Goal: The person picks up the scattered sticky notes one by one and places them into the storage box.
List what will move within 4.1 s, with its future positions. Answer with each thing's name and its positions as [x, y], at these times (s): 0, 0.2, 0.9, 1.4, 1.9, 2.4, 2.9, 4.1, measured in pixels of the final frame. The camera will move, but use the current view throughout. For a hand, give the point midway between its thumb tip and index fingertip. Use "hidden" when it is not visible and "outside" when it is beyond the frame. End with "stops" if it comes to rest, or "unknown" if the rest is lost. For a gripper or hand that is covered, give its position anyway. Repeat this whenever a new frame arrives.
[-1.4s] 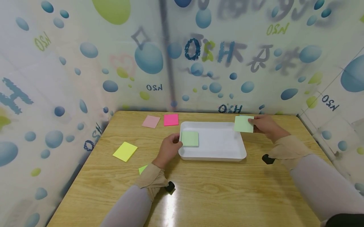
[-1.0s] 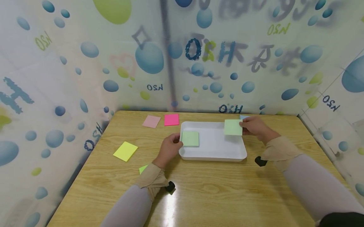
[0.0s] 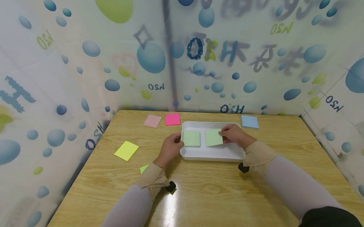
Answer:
right hand: [216, 133] [216, 134] [213, 137] [214, 137] [214, 137] [218, 128] [229, 120] [247, 122]

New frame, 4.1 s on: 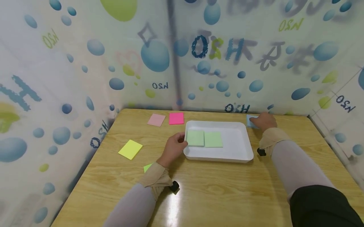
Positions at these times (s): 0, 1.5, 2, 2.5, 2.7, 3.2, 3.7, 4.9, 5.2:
blue sticky note pad: [254, 121] [251, 120] [253, 121] [254, 121] [254, 119] [251, 113] [237, 115] [213, 135] [214, 136]
right hand: [252, 122] [251, 120] [257, 121] [259, 119] [257, 117] [254, 109] [239, 112] [216, 132] [216, 134]

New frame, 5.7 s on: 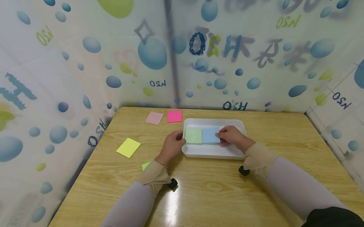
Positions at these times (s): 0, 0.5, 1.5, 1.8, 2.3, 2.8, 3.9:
right hand: [214, 135] [216, 135] [229, 127] [238, 126] [243, 129] [241, 133] [241, 134]

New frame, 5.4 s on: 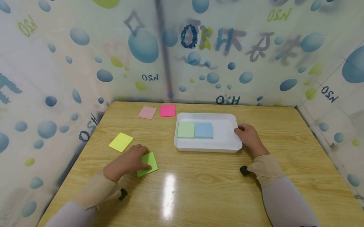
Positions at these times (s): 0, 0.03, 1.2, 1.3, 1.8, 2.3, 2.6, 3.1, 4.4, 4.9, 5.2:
lime green sticky note pad: [146, 165] [146, 165] [148, 166] [149, 165] [155, 154] [161, 137] [168, 130] [182, 129] [186, 129] stops
left hand: [147, 162] [147, 162] [149, 160] [150, 158] [153, 147] [153, 132] [158, 125] [173, 124] [179, 122] stops

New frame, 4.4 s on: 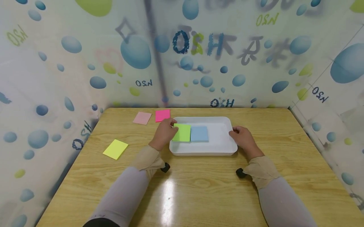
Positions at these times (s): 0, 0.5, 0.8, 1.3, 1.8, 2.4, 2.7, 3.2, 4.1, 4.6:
hot pink sticky note pad: [163, 115] [163, 115] [163, 115] [163, 115] [163, 115] [165, 115] [165, 115] [164, 115] [164, 111] [169, 105]
left hand: [174, 126] [173, 126] [172, 125] [165, 118] [157, 117] [160, 115] [160, 116] [159, 116] [157, 111] [162, 104]

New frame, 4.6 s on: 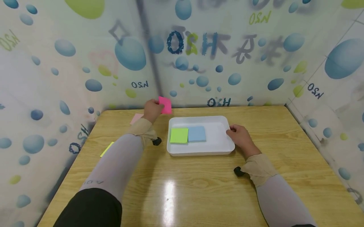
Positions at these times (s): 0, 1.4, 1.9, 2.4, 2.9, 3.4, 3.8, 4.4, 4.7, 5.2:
hot pink sticky note pad: [165, 105] [206, 123] [215, 129] [219, 133] stops
left hand: [159, 105] [200, 122] [209, 129] [210, 134] [209, 134] [196, 125] [175, 113] [141, 113] [134, 117] [136, 121]

